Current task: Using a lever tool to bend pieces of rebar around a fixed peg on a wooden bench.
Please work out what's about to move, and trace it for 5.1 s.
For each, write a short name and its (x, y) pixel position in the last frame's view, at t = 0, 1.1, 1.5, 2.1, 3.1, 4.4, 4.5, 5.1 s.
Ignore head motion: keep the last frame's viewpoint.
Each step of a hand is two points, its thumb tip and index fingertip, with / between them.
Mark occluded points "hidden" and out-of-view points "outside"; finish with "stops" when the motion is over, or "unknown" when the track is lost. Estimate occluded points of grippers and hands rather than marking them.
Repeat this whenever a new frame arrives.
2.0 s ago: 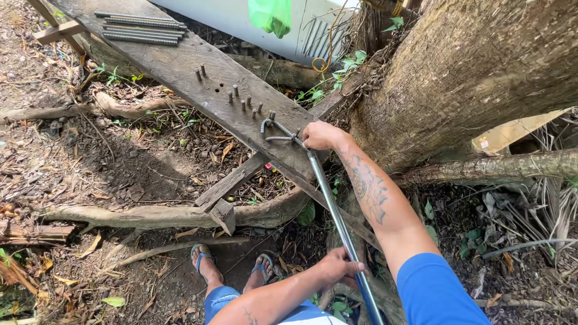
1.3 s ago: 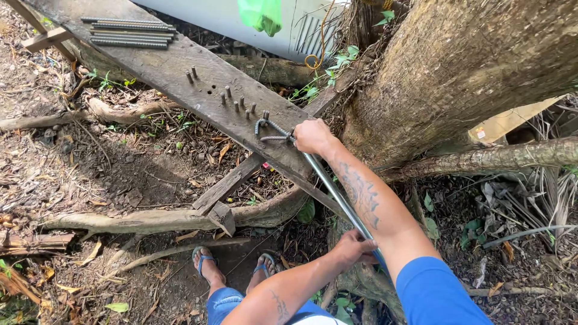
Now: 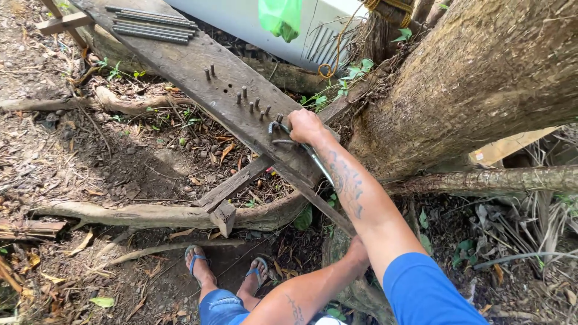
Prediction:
silver metal pipe lever: (325, 173) (367, 219) (356, 220) (351, 222) (355, 211) (362, 230) (357, 224) (321, 248)
bent rebar piece: (280, 128) (324, 153) stops
left hand: (387, 236)/(387, 233) (393, 245)/(394, 240) (386, 241)/(381, 238) (376, 256)/(370, 255) (357, 250)/(361, 256) (370, 268)/(367, 275) (366, 270)/(359, 275) (321, 305)/(310, 301)
right hand: (297, 132)/(293, 128) (363, 197)/(364, 179) (391, 289)/(399, 292) (368, 300)/(375, 306) (346, 293)/(350, 296) (332, 315)/(342, 318) (334, 305)/(338, 309) outside

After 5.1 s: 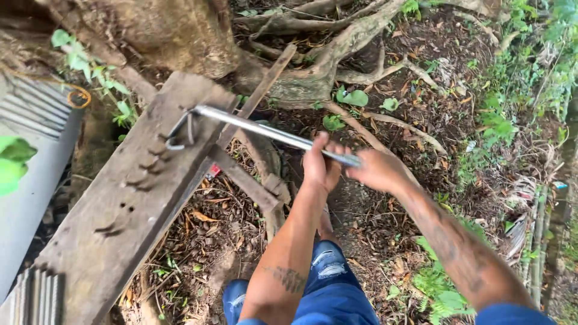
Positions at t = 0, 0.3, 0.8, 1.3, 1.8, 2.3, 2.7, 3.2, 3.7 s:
silver metal pipe lever: (278, 135) (278, 172) (268, 185) (267, 189) (280, 198) (278, 204) (252, 216) (211, 218) (219, 206)
left hand: (327, 133)/(325, 143) (308, 185)/(307, 193) (298, 191)/(299, 204) (300, 193)/(301, 205) (304, 200)/(306, 212) (304, 209)/(301, 222) (262, 242)/(256, 253) (214, 277)/(214, 280) (224, 277)/(219, 259)
right hand: (349, 175)/(360, 173) (326, 244)/(331, 238) (321, 247)/(332, 246) (326, 250)/(337, 248) (320, 259)/(333, 261) (316, 267)/(324, 270) (268, 309)/(270, 306) unknown

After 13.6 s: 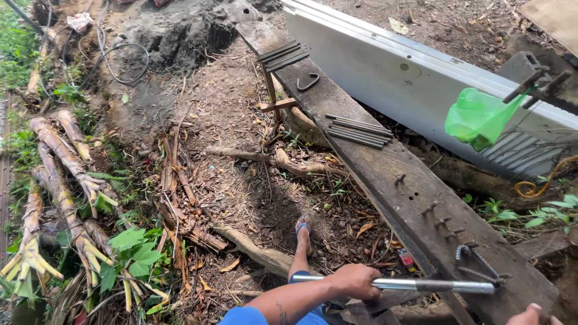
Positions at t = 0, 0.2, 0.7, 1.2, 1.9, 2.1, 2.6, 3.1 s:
silver metal pipe lever: (394, 283) (383, 269) (375, 279) (389, 258) (409, 303) (433, 293) (404, 299) (404, 276)
left hand: (378, 297)/(376, 289) (378, 277)/(379, 265) (375, 291)/(368, 274) (364, 283)/(357, 281) (381, 313)/(369, 310) (399, 307)/(387, 307) (373, 310)/(360, 307) (374, 298)/(362, 306)

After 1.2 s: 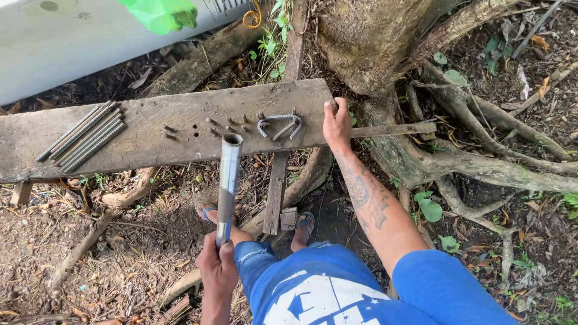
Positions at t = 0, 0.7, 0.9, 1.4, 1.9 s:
silver metal pipe lever: (227, 197) (274, 201) (279, 175) (274, 197) (255, 187)
left hand: (229, 241)/(229, 240) (264, 236)/(260, 240) (269, 216)/(267, 221) (263, 235)/(259, 241) (252, 231)/(257, 240)

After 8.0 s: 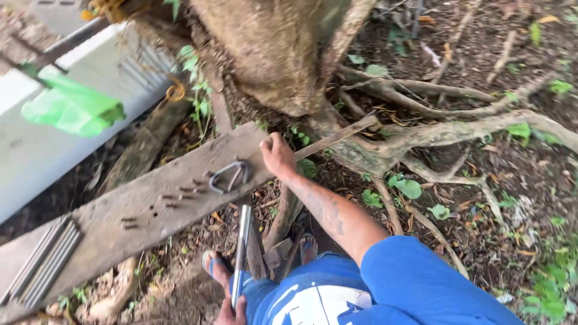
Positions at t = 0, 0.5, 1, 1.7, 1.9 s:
silver metal pipe lever: (240, 257) (248, 260) (248, 260) (215, 237) (222, 242)
bent rebar piece: (229, 172) (219, 187) (217, 183) (228, 166) (229, 163)
left hand: (245, 297)/(237, 296) (253, 296)/(241, 294) (255, 299)/(245, 288) (230, 279)/(207, 274) (238, 286)/(215, 280)
right hand: (263, 140)/(269, 140) (236, 190)/(228, 181) (242, 179)/(242, 174) (249, 170)/(245, 150) (248, 174)/(245, 152)

